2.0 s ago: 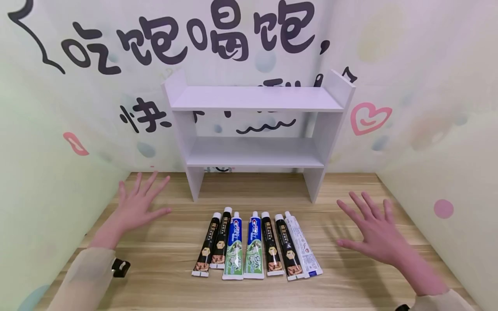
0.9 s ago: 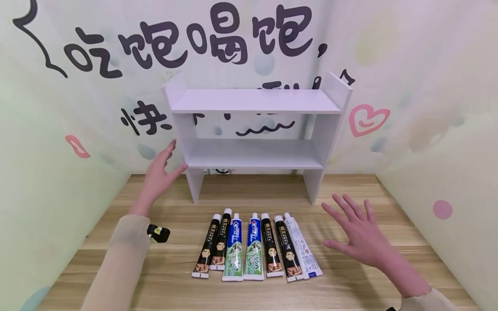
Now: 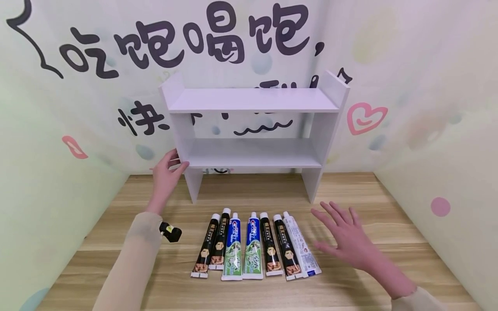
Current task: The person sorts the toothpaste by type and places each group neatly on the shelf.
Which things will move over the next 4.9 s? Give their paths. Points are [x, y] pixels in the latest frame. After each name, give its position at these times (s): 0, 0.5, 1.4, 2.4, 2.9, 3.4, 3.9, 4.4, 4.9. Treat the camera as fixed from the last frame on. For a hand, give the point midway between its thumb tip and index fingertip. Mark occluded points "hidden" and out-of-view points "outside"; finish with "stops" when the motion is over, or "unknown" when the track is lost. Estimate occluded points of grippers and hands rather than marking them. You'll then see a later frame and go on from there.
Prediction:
white toothpaste tube: [301, 245] [301, 245] [301, 246] [303, 243] [300, 219] [292, 190] [277, 125] [255, 93] [239, 85]
right hand: [313, 226] [300, 230] [293, 235] [295, 233] [291, 209] [285, 179] [273, 114] [251, 85] [236, 78]

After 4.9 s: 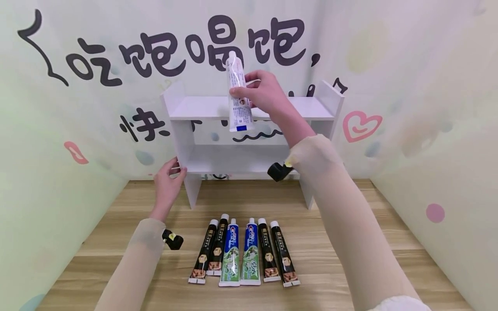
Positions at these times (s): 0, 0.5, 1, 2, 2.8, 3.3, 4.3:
white toothpaste tube: [238, 93] [223, 78] [217, 90] [207, 104] [204, 108] [203, 108] [198, 104]
right hand: [236, 86] [221, 72] [214, 76] [208, 94] [204, 100] [204, 100] [201, 93]

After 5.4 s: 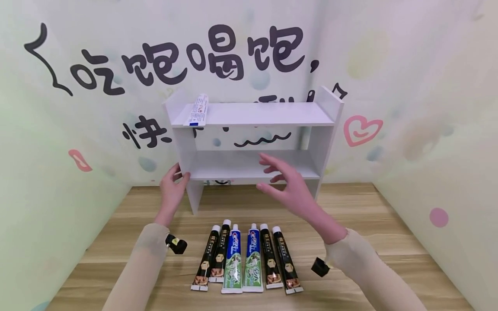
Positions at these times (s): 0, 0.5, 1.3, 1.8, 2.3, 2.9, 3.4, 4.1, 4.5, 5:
black toothpaste tube: [286, 261] [286, 261] [286, 261] [286, 260] [284, 263] [286, 263] [288, 262] [287, 241] [286, 217] [283, 184]
right hand: [257, 170] [273, 204] [279, 237] [281, 244] [277, 248] [279, 248] [281, 245] [282, 224] [282, 200] [279, 166]

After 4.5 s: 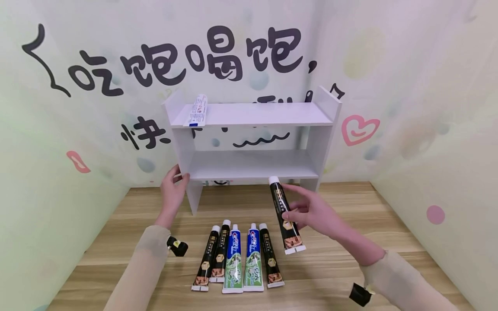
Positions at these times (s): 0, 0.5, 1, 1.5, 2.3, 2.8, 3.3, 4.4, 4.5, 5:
black toothpaste tube: [286, 216] [281, 184] [268, 164] [269, 167] [274, 210] [276, 223] [280, 242] [282, 251] stops
right hand: [281, 200] [279, 165] [268, 148] [269, 151] [272, 196] [275, 211] [277, 230] [277, 235] [273, 233] [255, 233]

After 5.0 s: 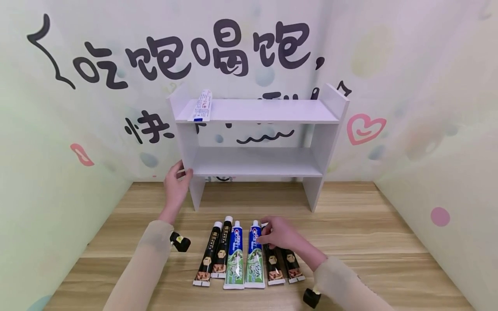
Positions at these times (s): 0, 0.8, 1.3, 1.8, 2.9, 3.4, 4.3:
blue and green Crest toothpaste tube: [255, 256] [251, 260] [250, 260] [251, 262] [249, 237] [254, 214] [250, 123]
right hand: [257, 231] [247, 240] [247, 242] [248, 243] [249, 219] [258, 193] [255, 105]

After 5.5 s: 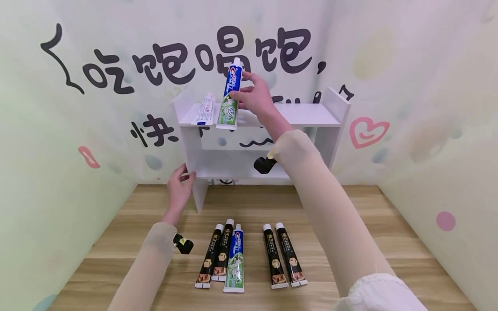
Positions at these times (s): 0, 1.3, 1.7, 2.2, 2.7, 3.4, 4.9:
blue and green Crest toothpaste tube: [231, 95] [228, 110] [225, 110] [228, 112] [241, 111] stops
right hand: [235, 82] [227, 103] [223, 105] [225, 106] [238, 107] [239, 108] [244, 188]

